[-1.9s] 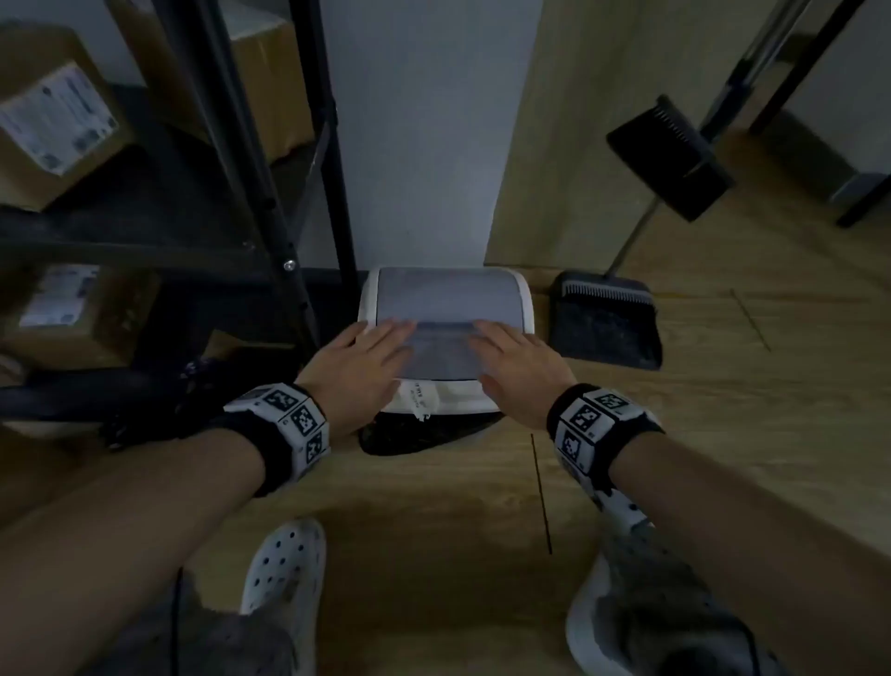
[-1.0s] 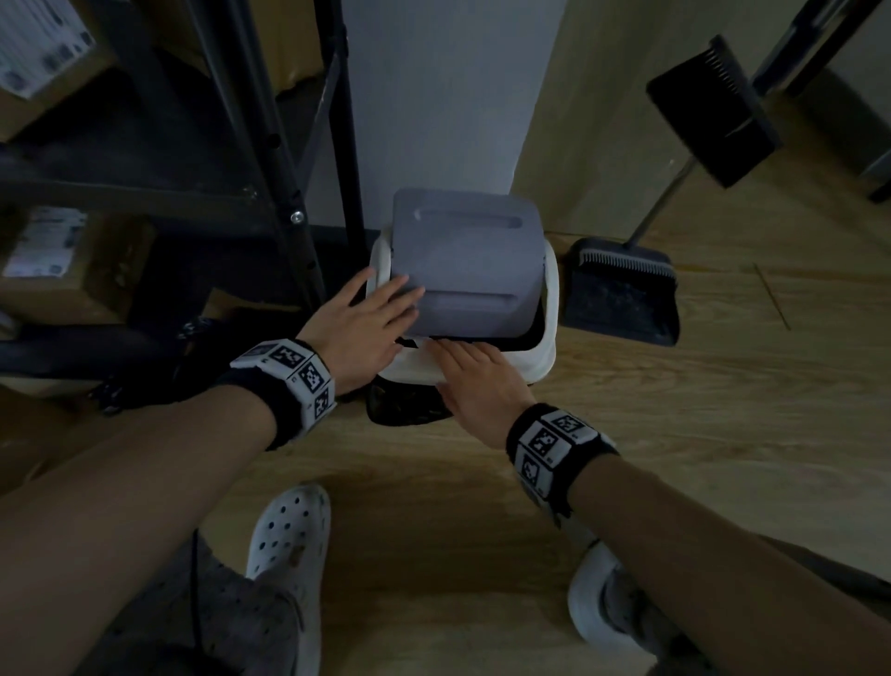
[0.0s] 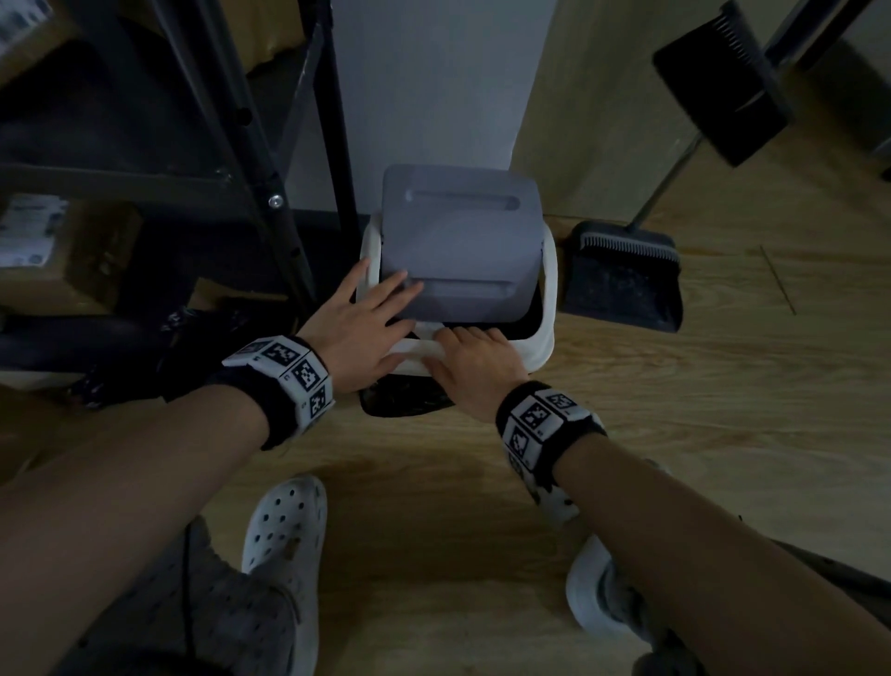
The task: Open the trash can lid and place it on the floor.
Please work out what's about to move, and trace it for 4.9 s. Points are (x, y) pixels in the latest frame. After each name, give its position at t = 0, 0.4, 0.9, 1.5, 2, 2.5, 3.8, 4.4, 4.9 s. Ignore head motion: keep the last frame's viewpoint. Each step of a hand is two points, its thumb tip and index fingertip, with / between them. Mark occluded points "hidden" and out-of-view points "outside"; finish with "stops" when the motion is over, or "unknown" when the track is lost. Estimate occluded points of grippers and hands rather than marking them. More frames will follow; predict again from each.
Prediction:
gray and white swing lid: (461, 268) (459, 266) (459, 293) (461, 290) (458, 291) (461, 294) (533, 220) (685, 308) (755, 423)
left hand: (409, 353)/(417, 313) (407, 350)/(419, 305) (406, 351)/(422, 295) (377, 302)/(373, 292) (372, 277)/(367, 304) (380, 274)/(372, 302) (414, 143)/(392, 216) (580, 251)/(558, 286) (720, 376)/(672, 391)
right hand: (426, 356)/(438, 336) (444, 332)/(460, 328) (534, 323)/(543, 263) (530, 330)/(565, 293) (530, 324)/(531, 323) (530, 327)/(536, 329) (611, 306)/(638, 249) (775, 423)/(777, 344) (820, 519)/(810, 477)

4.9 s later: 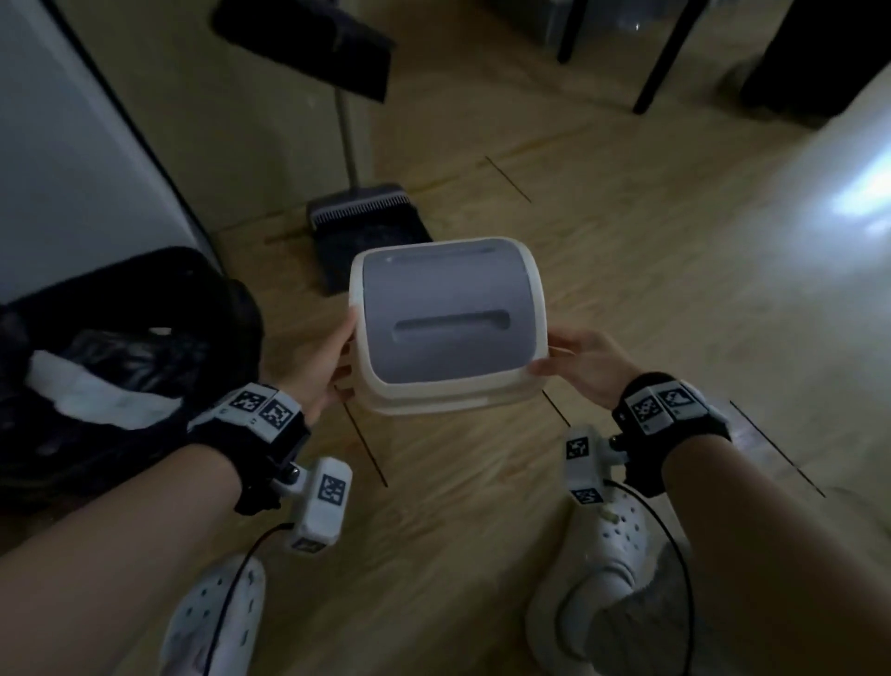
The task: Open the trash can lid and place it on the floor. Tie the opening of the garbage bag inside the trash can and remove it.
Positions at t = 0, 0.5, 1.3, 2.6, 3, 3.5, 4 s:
gray and white swing lid: (448, 323) (456, 357) stops
filled black garbage bag: (125, 355) (125, 355) (125, 355) (161, 357) (172, 354) (146, 365) (112, 379)
left hand: (365, 305)/(378, 331) (400, 337)/(399, 350) (396, 362)/(396, 360) outside/(20, 492) (61, 473)/(98, 432) (28, 513)/(55, 490) (70, 516)/(93, 517)
right hand: (530, 374)/(521, 341) (507, 409)/(507, 385) (511, 392)/(523, 385) (145, 449)/(150, 414) (159, 448)/(139, 418) (148, 445)/(142, 422) (189, 471)/(181, 482)

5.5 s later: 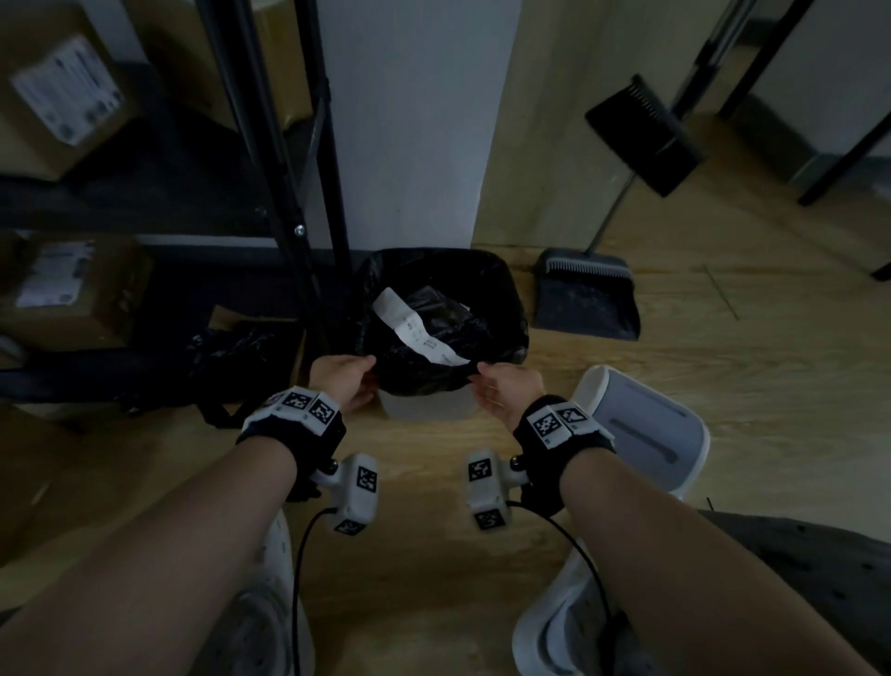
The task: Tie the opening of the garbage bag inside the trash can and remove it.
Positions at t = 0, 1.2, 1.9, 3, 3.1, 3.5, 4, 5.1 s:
filled black garbage bag: (443, 318) (453, 332) (451, 323) (454, 316) (467, 317) (486, 313) (470, 314) (460, 315)
left hand: (376, 357)/(378, 362) (384, 370)/(386, 375) (374, 356)/(377, 353) (402, 293)/(384, 282) (439, 312)/(422, 290) (484, 346)/(500, 306) (459, 346)/(467, 345) (435, 324)/(444, 321)
right hand: (476, 369)/(477, 374) (484, 405)/(487, 406) (494, 362)/(496, 361) (505, 310)/(515, 340) (536, 309)/(544, 332) (544, 335)/(547, 343) (525, 294)/(522, 302) (510, 253)/(512, 254)

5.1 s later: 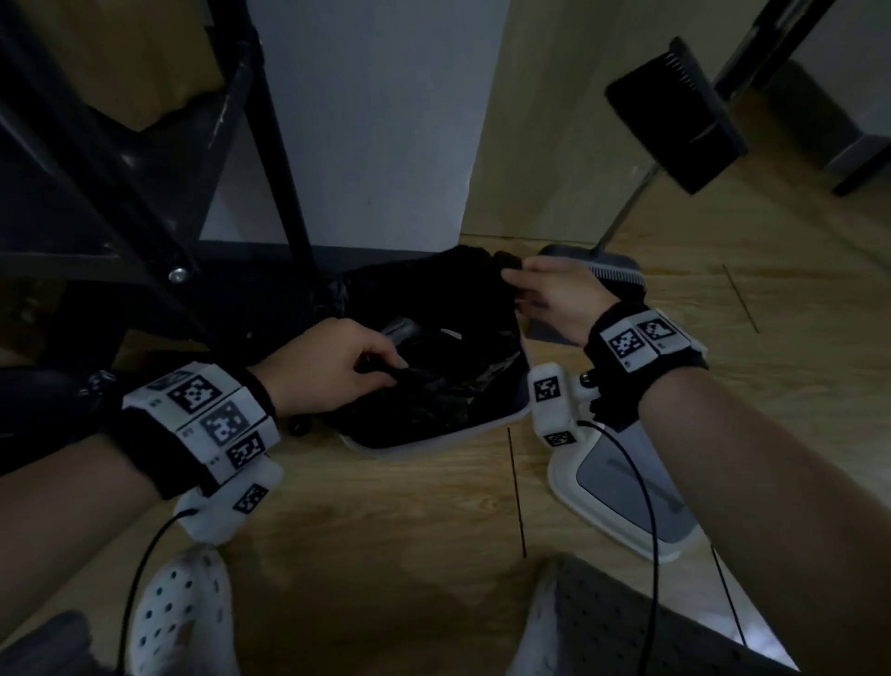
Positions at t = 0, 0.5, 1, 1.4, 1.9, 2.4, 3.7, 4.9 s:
filled black garbage bag: (434, 348) (444, 332) (428, 327) (422, 349) (409, 363) (406, 399) (444, 373) (423, 388)
left hand: (395, 378)/(408, 373) (407, 309)/(428, 310) (403, 349)/(424, 351) (391, 331)/(406, 331) (340, 377)/(311, 378) (340, 278)/(329, 300) (424, 264)/(445, 292) (423, 307)/(424, 271)
right hand: (499, 278)/(502, 277) (481, 238)/(507, 264) (460, 262)/(455, 255) (475, 300)/(490, 304) (461, 245)/(470, 265) (475, 285)/(477, 288) (462, 273)/(439, 260) (423, 296)/(423, 287)

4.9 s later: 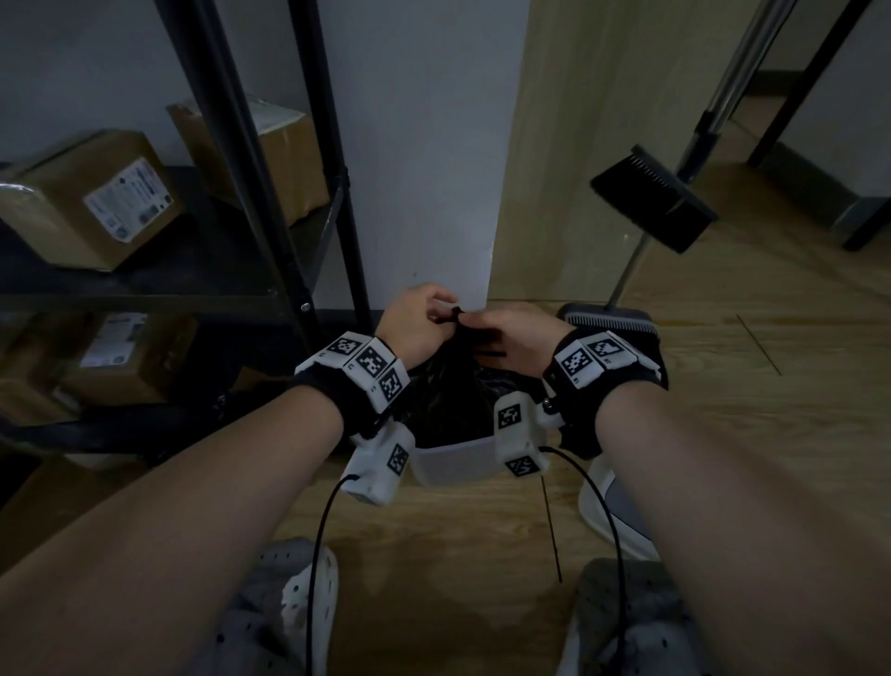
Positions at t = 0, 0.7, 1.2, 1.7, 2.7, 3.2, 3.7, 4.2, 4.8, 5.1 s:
filled black garbage bag: (457, 387) (458, 385) (461, 384) (462, 389) (460, 387) (449, 386) (449, 386) (452, 378) (488, 309) (595, 249)
left hand: (455, 327)/(456, 305) (437, 322)/(435, 323) (382, 354)/(376, 359) (378, 351)/(387, 361) (470, 341)/(469, 306) (437, 321)/(439, 327) (424, 330)/(430, 334) (413, 340)/(411, 333) (450, 222)/(454, 210) (538, 144)/(544, 133)
right hand: (455, 319)/(455, 318) (484, 338)/(479, 330) (548, 382)/(548, 380) (567, 395)/(571, 402) (461, 317)/(463, 315) (450, 352)/(437, 323) (456, 343)/(457, 341) (461, 302)/(461, 299) (547, 147)/(539, 143) (661, 75)/(664, 75)

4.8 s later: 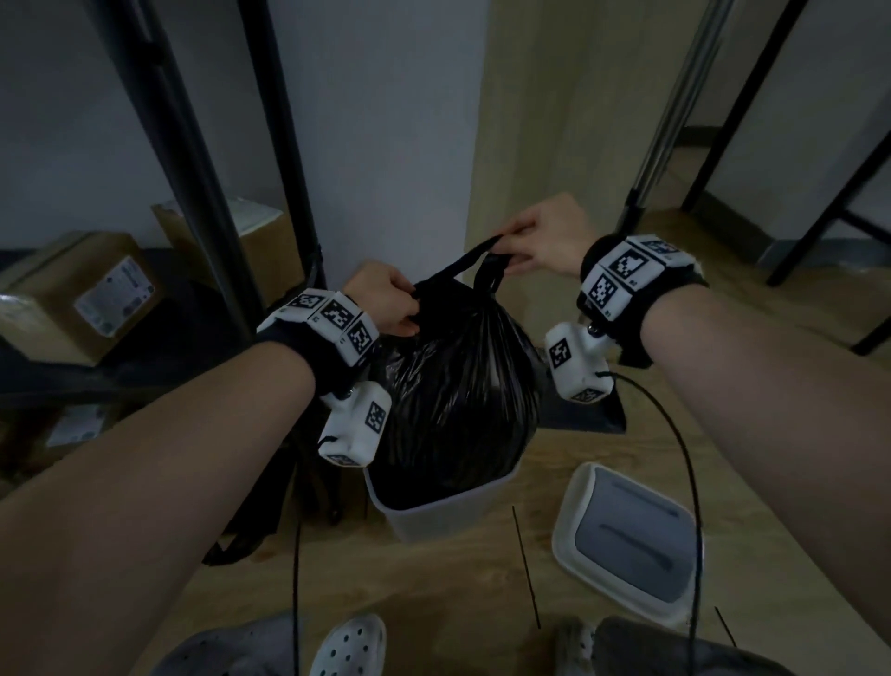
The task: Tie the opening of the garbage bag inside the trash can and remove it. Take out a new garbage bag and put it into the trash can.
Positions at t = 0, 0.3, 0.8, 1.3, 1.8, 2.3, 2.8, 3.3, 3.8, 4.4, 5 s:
filled black garbage bag: (452, 390) (535, 342) (608, 341) (587, 381) (580, 389) (565, 403) stops
crumpled empty black garbage bag: (251, 523) (251, 523) (251, 523) (251, 523) (251, 523) (251, 523) (251, 523) (251, 523) (251, 523) (227, 498) (205, 471)
left hand: (416, 309)/(419, 297) (487, 244)/(491, 238) (562, 280)/(558, 270) (561, 337)/(559, 328) (552, 351)/(557, 348) (560, 320)/(556, 317) (498, 367)/(485, 355) (277, 529)/(270, 507) (160, 573)/(162, 544) (139, 531)/(145, 515) (77, 528)/(105, 493)
right hand: (494, 249)/(488, 243) (581, 194)/(583, 196) (635, 253)/(633, 251) (623, 328)/(627, 328) (614, 348)/(612, 344) (636, 322)/(636, 323) (553, 352)/(556, 359) (354, 485)/(365, 472) (248, 527)/(246, 494) (238, 460)/(235, 461) (222, 427)/(217, 428)

